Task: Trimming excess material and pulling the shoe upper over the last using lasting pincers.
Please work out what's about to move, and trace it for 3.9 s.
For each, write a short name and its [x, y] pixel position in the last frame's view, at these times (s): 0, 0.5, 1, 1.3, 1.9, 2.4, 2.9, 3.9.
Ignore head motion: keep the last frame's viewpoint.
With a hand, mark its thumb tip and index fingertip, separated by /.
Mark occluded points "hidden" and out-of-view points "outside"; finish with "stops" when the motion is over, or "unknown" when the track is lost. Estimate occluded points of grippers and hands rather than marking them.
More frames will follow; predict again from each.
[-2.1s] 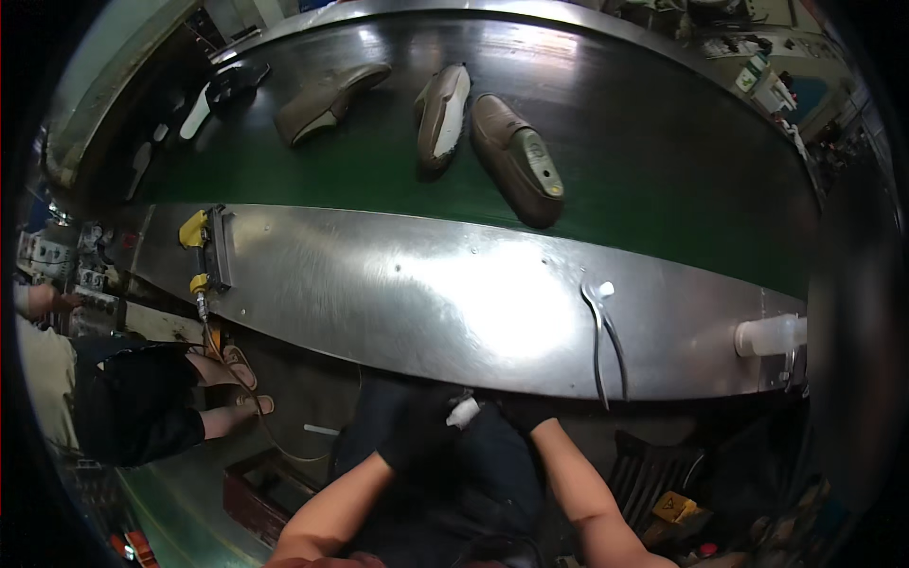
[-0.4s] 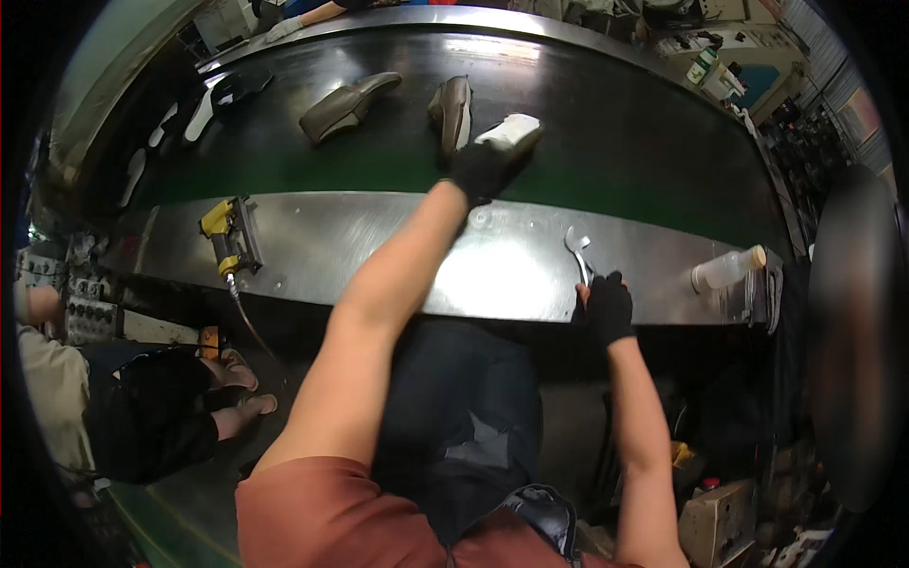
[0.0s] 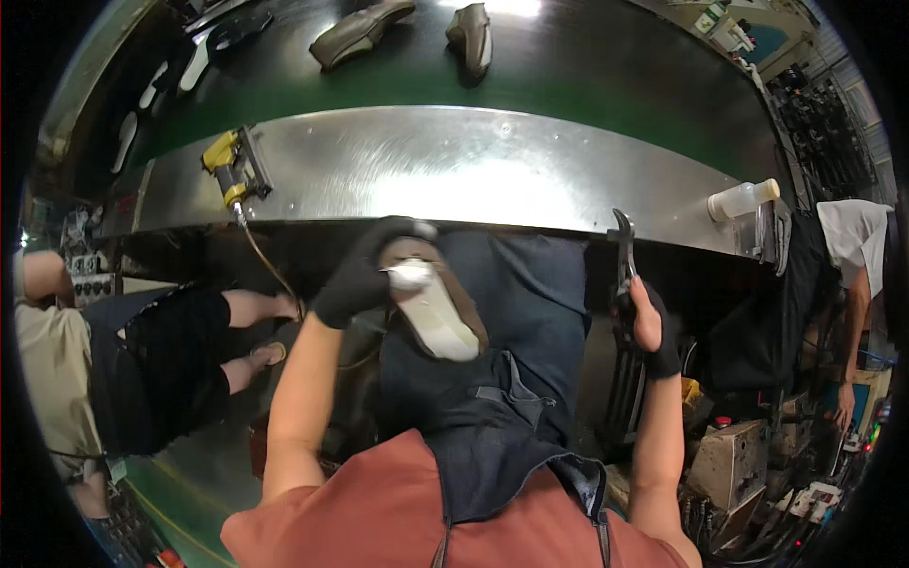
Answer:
metal lasting pincers: [625, 277] [520, 337] [497, 369] [505, 353] [521, 318] [517, 322] [530, 318] [510, 390]
brown loafer on last: [432, 301] [481, 331] [481, 344] [476, 417] [489, 329] [491, 315] [488, 324] [496, 323]
left hand: [424, 283]/[428, 237] [489, 256]/[511, 272] [467, 285]/[510, 283] [455, 387]/[486, 366] [470, 332]/[458, 291] [487, 351]/[463, 313] [487, 317]/[458, 278] [490, 390]/[454, 349]
right hand: [636, 281]/[616, 295] [533, 354]/[506, 356] [486, 395]/[483, 379] [509, 478]/[519, 452] [537, 311]/[521, 346] [522, 335]/[546, 328] [545, 331]/[568, 341] [519, 394]/[532, 385]

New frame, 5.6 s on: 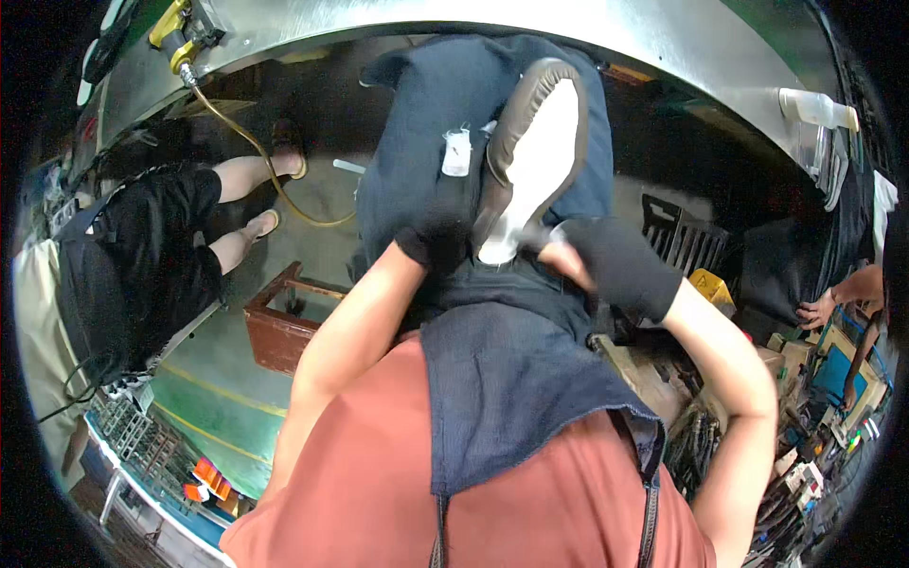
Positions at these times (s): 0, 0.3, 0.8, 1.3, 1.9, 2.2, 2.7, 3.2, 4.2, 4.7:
metal lasting pincers: [540, 239] [561, 205] [561, 212] [580, 197] [571, 214] [565, 184] [581, 195] [584, 196] [584, 183] [620, 198]
brown loafer on last: [533, 159] [539, 163] [544, 162] [550, 165] [539, 163] [540, 165] [549, 164] [552, 165] [545, 170] [551, 166]
left hand: [504, 163]/[520, 137] [499, 156]/[520, 146] [516, 201]/[517, 160] [514, 194]/[512, 171] [519, 155]/[536, 125] [513, 145]/[535, 141] [521, 172]/[516, 141] [528, 178]/[519, 149] [527, 163]/[532, 134] [548, 168]/[526, 116]
right hand: [550, 267]/[568, 257] [572, 226]/[593, 236] [569, 238]/[584, 240] [588, 215]/[615, 212] [583, 239]/[600, 242] [589, 205]/[607, 214] [581, 214]/[596, 214] [590, 213]/[602, 228] [602, 213]/[616, 232] [630, 228]/[643, 238]

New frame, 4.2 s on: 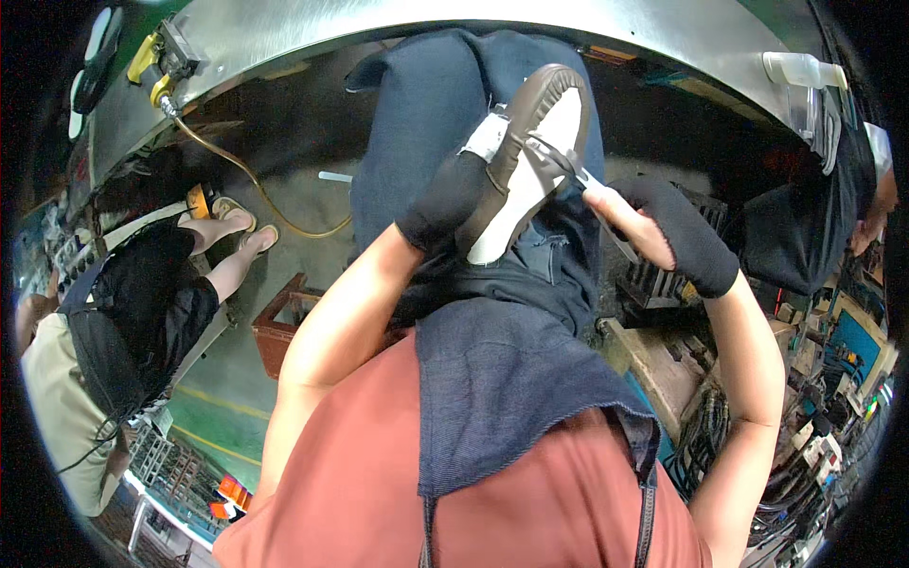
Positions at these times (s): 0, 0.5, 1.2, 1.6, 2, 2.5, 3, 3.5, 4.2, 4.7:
metal lasting pincers: [572, 170] [611, 182] [617, 188] [586, 182] [583, 189] [609, 206] [573, 183] [572, 182] [583, 99] [550, 161]
brown loafer on last: [528, 162] [535, 156] [533, 156] [532, 167] [531, 170] [568, 58] hidden hidden hidden hidden
left hand: [512, 155]/[515, 125] [535, 157]/[507, 106] [548, 191]/[518, 112] [549, 193]/[509, 112] [545, 200]/[504, 116] [563, 111]/[502, 5] unknown
right hand: [593, 200]/[611, 217] [624, 213]/[639, 221] [600, 213]/[609, 227] [590, 222]/[587, 242] [576, 223]/[572, 246] [601, 223]/[566, 248] [618, 111]/[574, 145] [591, 148]/[547, 180] [604, 108]/[554, 169] [560, 169]/[525, 175]

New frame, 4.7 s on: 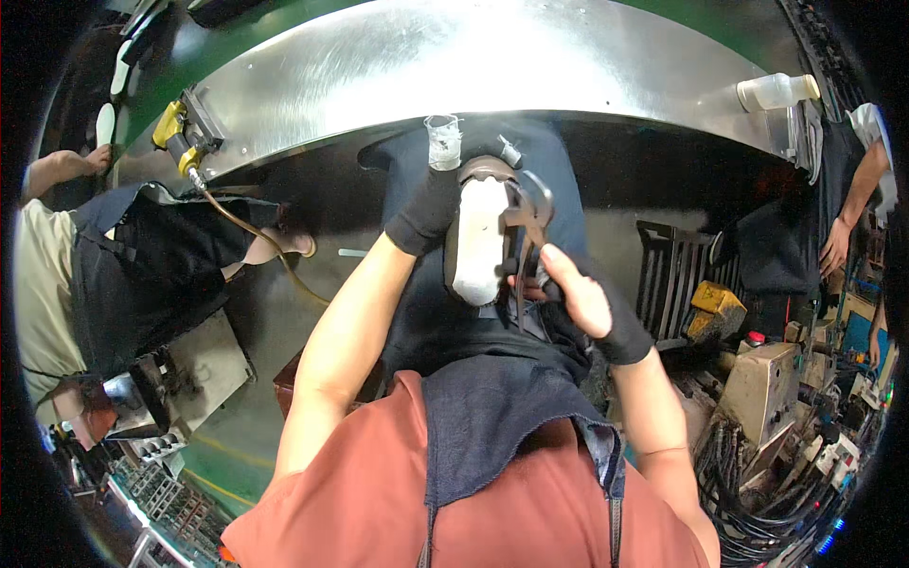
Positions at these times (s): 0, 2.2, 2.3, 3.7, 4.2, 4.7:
metal lasting pincers: [531, 239] [540, 217] [544, 214] [526, 277] [504, 337] [530, 311]
brown loafer on last: [481, 231] [478, 253] [480, 250] [498, 237] [492, 231] [498, 244]
left hand: [480, 147]/[508, 147] [473, 260]/[455, 210] [481, 265]/[458, 217] [499, 300]/[463, 246] [495, 294]/[464, 255] [507, 310]/[460, 260]
right hand: [539, 245]/[512, 252] [547, 216]/[560, 253] [549, 218]/[567, 251] [535, 297]/[552, 290] [524, 353]/[547, 337] [542, 327]/[568, 310]

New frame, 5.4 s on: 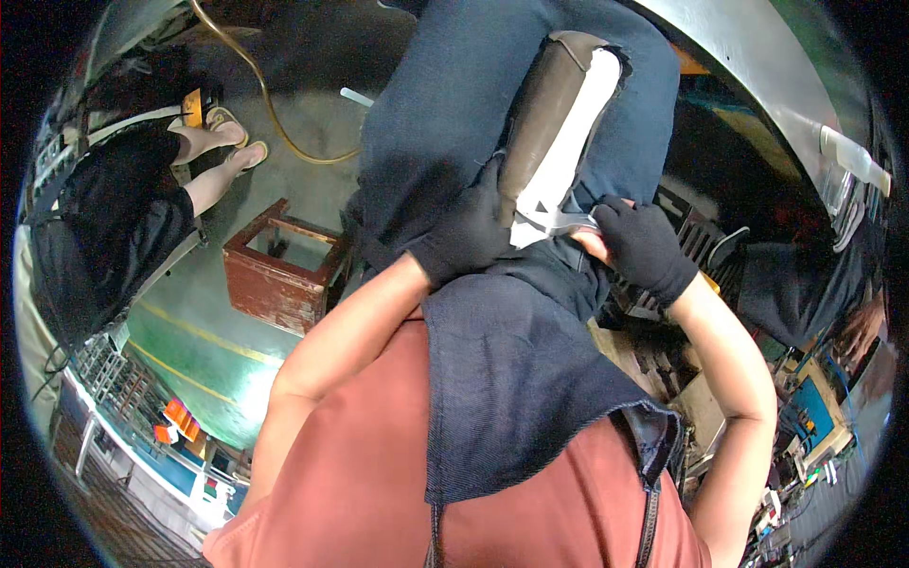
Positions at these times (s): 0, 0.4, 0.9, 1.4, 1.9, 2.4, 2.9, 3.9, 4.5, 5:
metal lasting pincers: [571, 222] [601, 230] [549, 278] [632, 260] [581, 215] [618, 227] [609, 221] [618, 191] [604, 227] [617, 219]
brown loafer on last: [558, 135] [557, 130] [556, 135] [566, 141] [580, 152] [586, 143] [557, 143] [574, 148] [568, 112] hidden
left hand: [527, 221]/[511, 161] [523, 200]/[504, 151] [530, 225]/[498, 145] [541, 152]/[533, 89] [534, 231]/[517, 161] [563, 170]/[542, 98] [533, 136]/[549, 107] [570, 192]/[560, 125] [603, 159]/[566, 35] outside
right hand: [579, 240]/[606, 234] [607, 260]/[633, 261] [542, 299]/[569, 267] [635, 292]/[636, 295] [592, 243]/[620, 239] [633, 259]/[660, 261] [614, 249]/[616, 259] [604, 255]/[632, 241] [602, 250]/[576, 264] [665, 170]/[642, 172]

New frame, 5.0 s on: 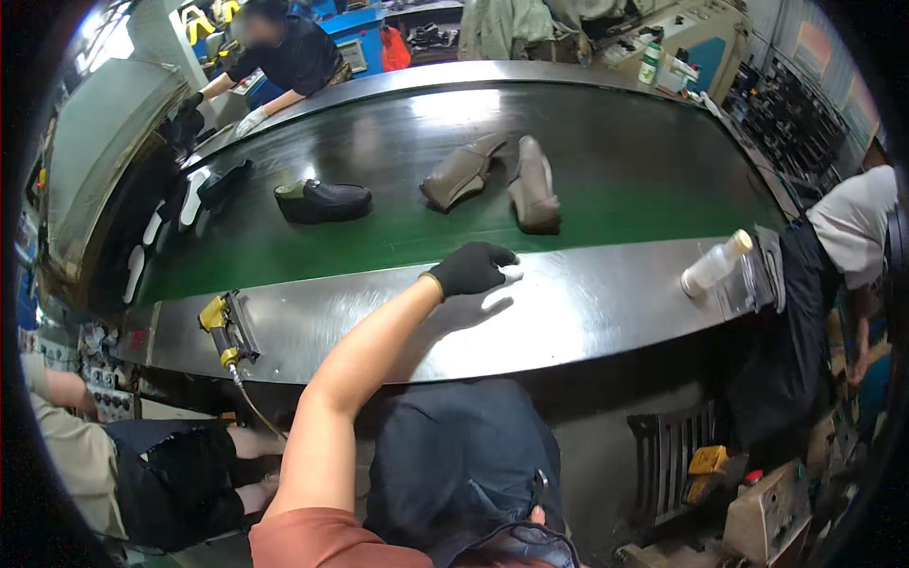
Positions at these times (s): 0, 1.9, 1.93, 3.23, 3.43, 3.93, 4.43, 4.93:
metal lasting pincers: [538, 494] [469, 492] [464, 490] [501, 512] [486, 455] [485, 465] [489, 479] [493, 519]
brown loafer on last: [462, 172] [452, 471] [453, 473] [483, 471] [479, 461] [484, 454] [482, 452] [480, 460]
left hand: [507, 267]/[503, 244] [425, 422]/[445, 422] [427, 428]/[448, 426] [439, 486]/[449, 465] [460, 463]/[442, 431] [469, 494]/[440, 459] [469, 461]/[436, 427] [477, 526]/[433, 493]
right hand: [558, 446]/[546, 455] [484, 509]/[472, 517] [479, 502]/[462, 510] [485, 544]/[491, 539] [489, 463]/[488, 486] [496, 478]/[526, 470] [496, 504]/[521, 483] [504, 531]/[525, 529]

